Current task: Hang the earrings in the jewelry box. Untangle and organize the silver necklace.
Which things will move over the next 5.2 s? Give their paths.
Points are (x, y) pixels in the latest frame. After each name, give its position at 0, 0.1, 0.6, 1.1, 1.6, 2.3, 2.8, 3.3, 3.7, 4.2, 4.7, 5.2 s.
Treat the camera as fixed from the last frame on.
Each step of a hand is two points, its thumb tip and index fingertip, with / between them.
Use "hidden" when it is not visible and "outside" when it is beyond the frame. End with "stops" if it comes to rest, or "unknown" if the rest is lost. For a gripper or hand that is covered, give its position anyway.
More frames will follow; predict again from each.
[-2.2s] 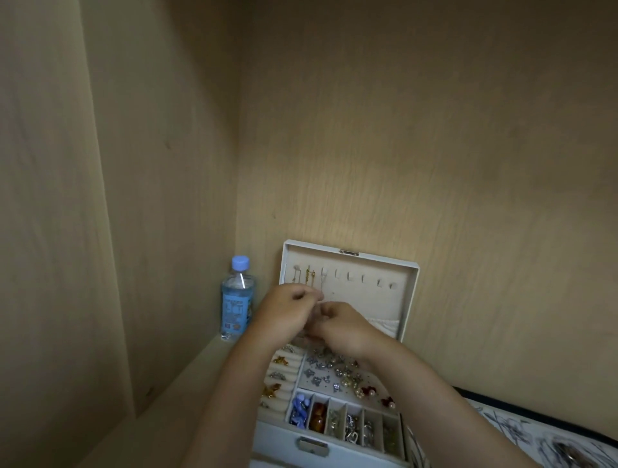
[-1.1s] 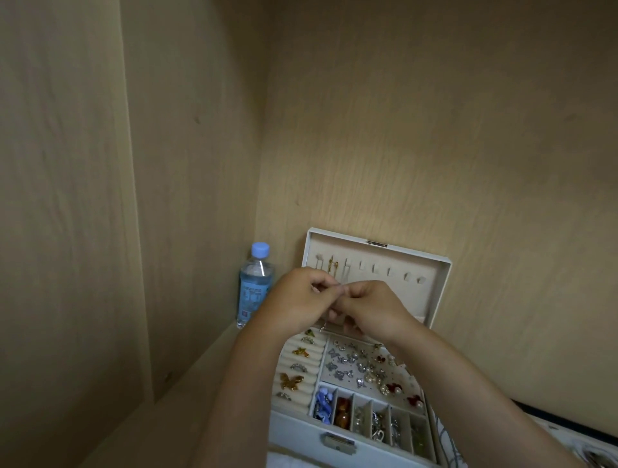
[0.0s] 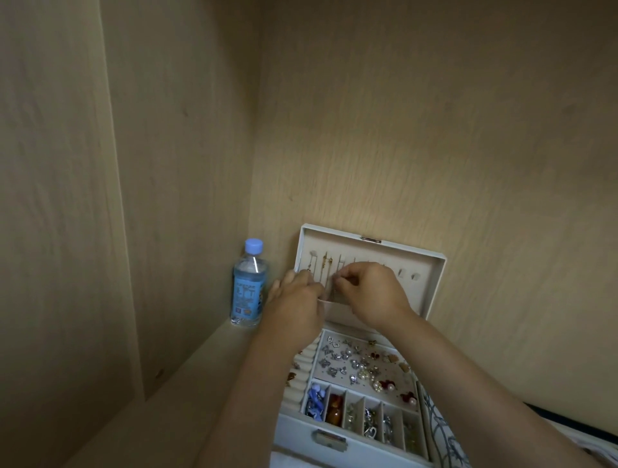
white jewelry box: (355, 351) (355, 351) (355, 351) (357, 357) (381, 366) stops
tangled chunky silver necklace: (599, 463) (599, 463) (599, 463) (599, 463) (599, 463) (519, 419) (532, 454) (527, 459) (500, 447) (482, 431) (477, 433) (472, 435)
gold jewelry piece: hidden hidden (607, 467) (607, 467) (607, 467) outside outside outside outside outside outside outside
left hand: (323, 294)/(329, 291) (321, 294)/(327, 293) (332, 300)/(336, 285) (305, 375)/(292, 338) (340, 394)/(326, 357) outside outside outside outside (548, 460)/(522, 447) (509, 461)/(524, 443) (518, 467)/(549, 455)
right hand: (340, 278)/(333, 284) (343, 289)/(333, 292) (346, 322)/(333, 302) (383, 421)/(402, 362) (406, 457)/(430, 381) outside/(586, 441) outside/(590, 455) outside/(585, 465) outside outside outside outside/(610, 467)

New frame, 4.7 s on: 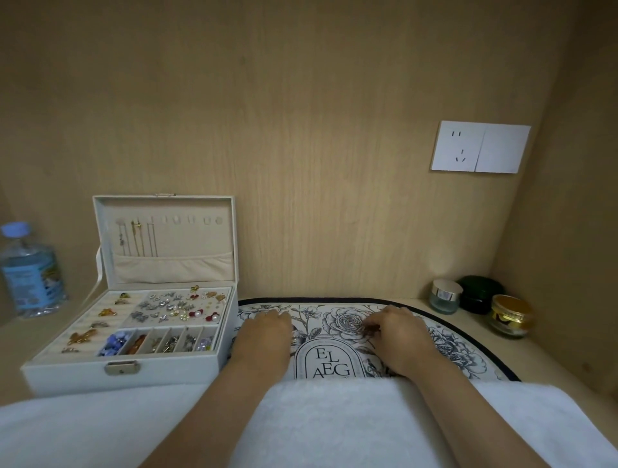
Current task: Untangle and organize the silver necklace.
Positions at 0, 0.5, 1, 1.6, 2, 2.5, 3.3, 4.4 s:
tangled chunky silver necklace: (296, 336) (293, 339) (300, 344) (303, 347) (306, 344) (309, 350) (325, 349) (304, 332)
gold jewelry piece: (370, 331) (391, 332) (414, 334) stops
left hand: (273, 335)/(288, 320) (275, 336)/(297, 320) (287, 336)/(305, 314) (299, 332)/(305, 313) (313, 348)/(304, 331) (301, 333)/(306, 336) (328, 341)/(331, 329) (290, 299)/(290, 323)
right hand: (378, 330)/(359, 317) (348, 332)/(347, 315) (311, 355)/(307, 344) (306, 346)/(308, 341) (349, 333)/(338, 332) (314, 348)/(311, 345) (341, 297)/(345, 308) (365, 303)/(375, 315)

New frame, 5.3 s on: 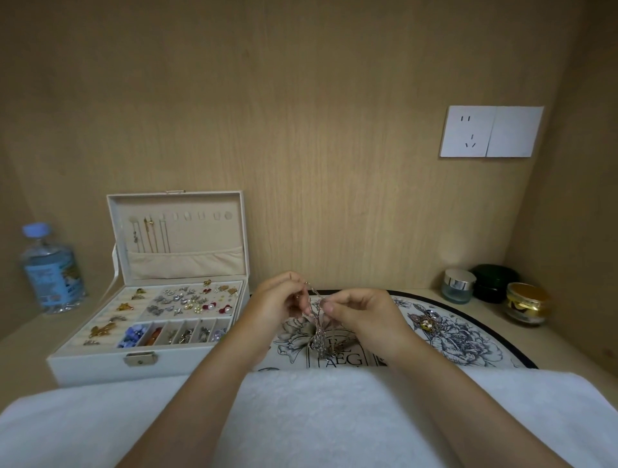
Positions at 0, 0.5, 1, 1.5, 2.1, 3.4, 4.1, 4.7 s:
tangled chunky silver necklace: (320, 330) (318, 337) (318, 339) (318, 338) (336, 340) (353, 339) (328, 340) (342, 335)
left hand: (302, 286)/(307, 296) (312, 294)/(321, 306) (311, 285)/(310, 300) (312, 285)/(313, 300) (298, 296)/(292, 310) (287, 270)/(305, 279) (290, 264)/(298, 273) (275, 272)/(279, 285)
right hand: (322, 308)/(321, 309) (326, 310)/(318, 308) (323, 316)/(318, 324) (319, 326)/(313, 316) (343, 306)/(341, 314) (349, 302)/(373, 317) (321, 321)/(319, 329) (350, 298)/(347, 311)

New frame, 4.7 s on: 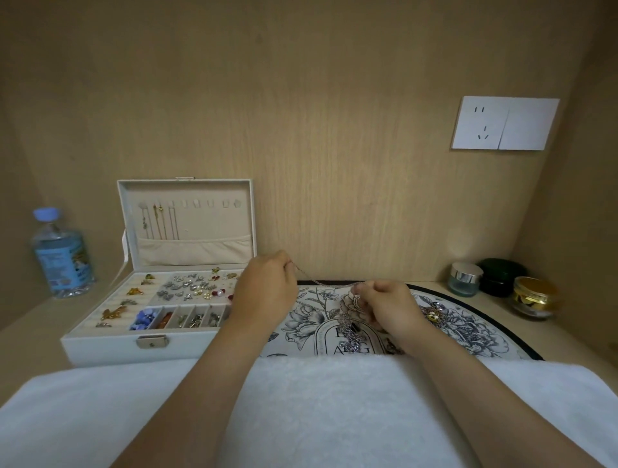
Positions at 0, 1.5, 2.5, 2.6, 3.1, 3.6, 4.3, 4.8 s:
tangled chunky silver necklace: (350, 323) (354, 325) (360, 308) (353, 311) (357, 305) (362, 300) (339, 317) (339, 315)
left hand: (284, 260)/(288, 273) (339, 313)/(346, 309) (317, 305)/(321, 298) (344, 316)/(340, 314) (311, 287)/(315, 299) (309, 303)/(301, 315) (333, 294)/(342, 310) (335, 295)/(336, 300)
right hand: (358, 288)/(355, 300) (371, 326)/(358, 330) (368, 284)/(366, 298) (364, 284)/(363, 298) (376, 283)/(375, 296) (371, 272)/(366, 287) (347, 309)/(342, 311) (350, 298)/(352, 292)

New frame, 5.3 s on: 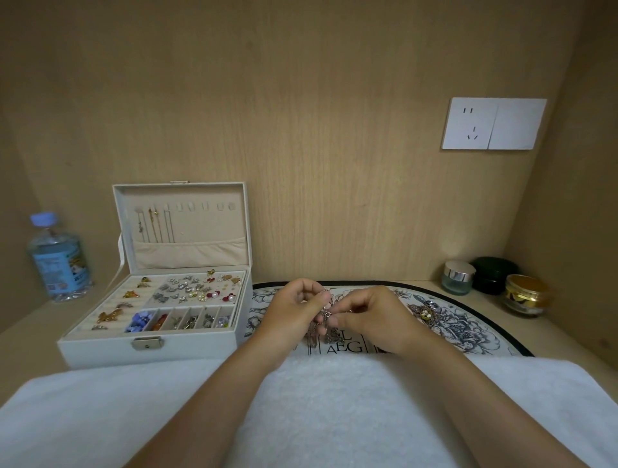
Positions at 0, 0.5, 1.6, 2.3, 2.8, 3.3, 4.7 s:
tangled chunky silver necklace: (326, 317) (338, 313) (321, 315) (324, 320) (319, 318) (329, 327) (323, 314)
left hand: (329, 292)/(326, 295) (335, 306)/(339, 307) (316, 285)/(316, 297) (313, 284)/(319, 303) (317, 282)/(327, 288) (331, 301)/(334, 299) (322, 292)/(321, 302)
right hand: (327, 321)/(325, 317) (340, 290)/(343, 307) (350, 304)/(363, 318) (333, 306)/(333, 309) (327, 304)/(319, 288) (332, 291)/(349, 323) (347, 308)/(340, 300)

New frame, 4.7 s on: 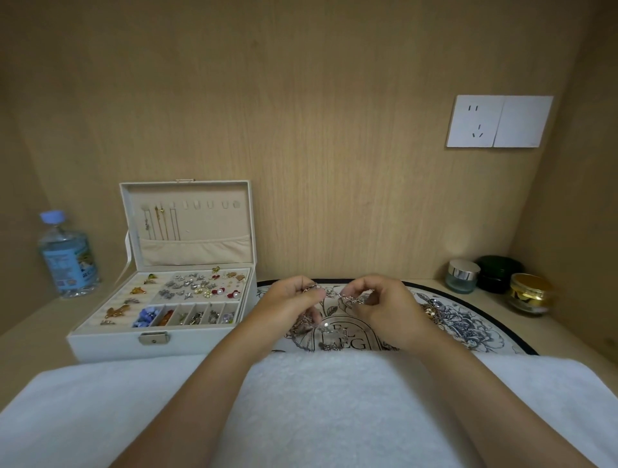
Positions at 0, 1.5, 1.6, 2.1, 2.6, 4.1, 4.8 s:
tangled chunky silver necklace: (326, 311) (333, 323) (333, 315) (333, 309) (341, 300) (337, 314) (336, 322)
left hand: (326, 289)/(325, 299) (325, 314)/(327, 319) (324, 305)/(328, 309) (317, 285)/(324, 295) (318, 280)/(319, 279) (329, 314)/(331, 301) (315, 313)/(316, 319)
right hand: (351, 305)/(344, 298) (336, 318)/(346, 327) (339, 305)/(354, 320) (341, 290)/(342, 315) (350, 289)/(353, 289) (356, 334)/(343, 337) (356, 322)/(357, 327)

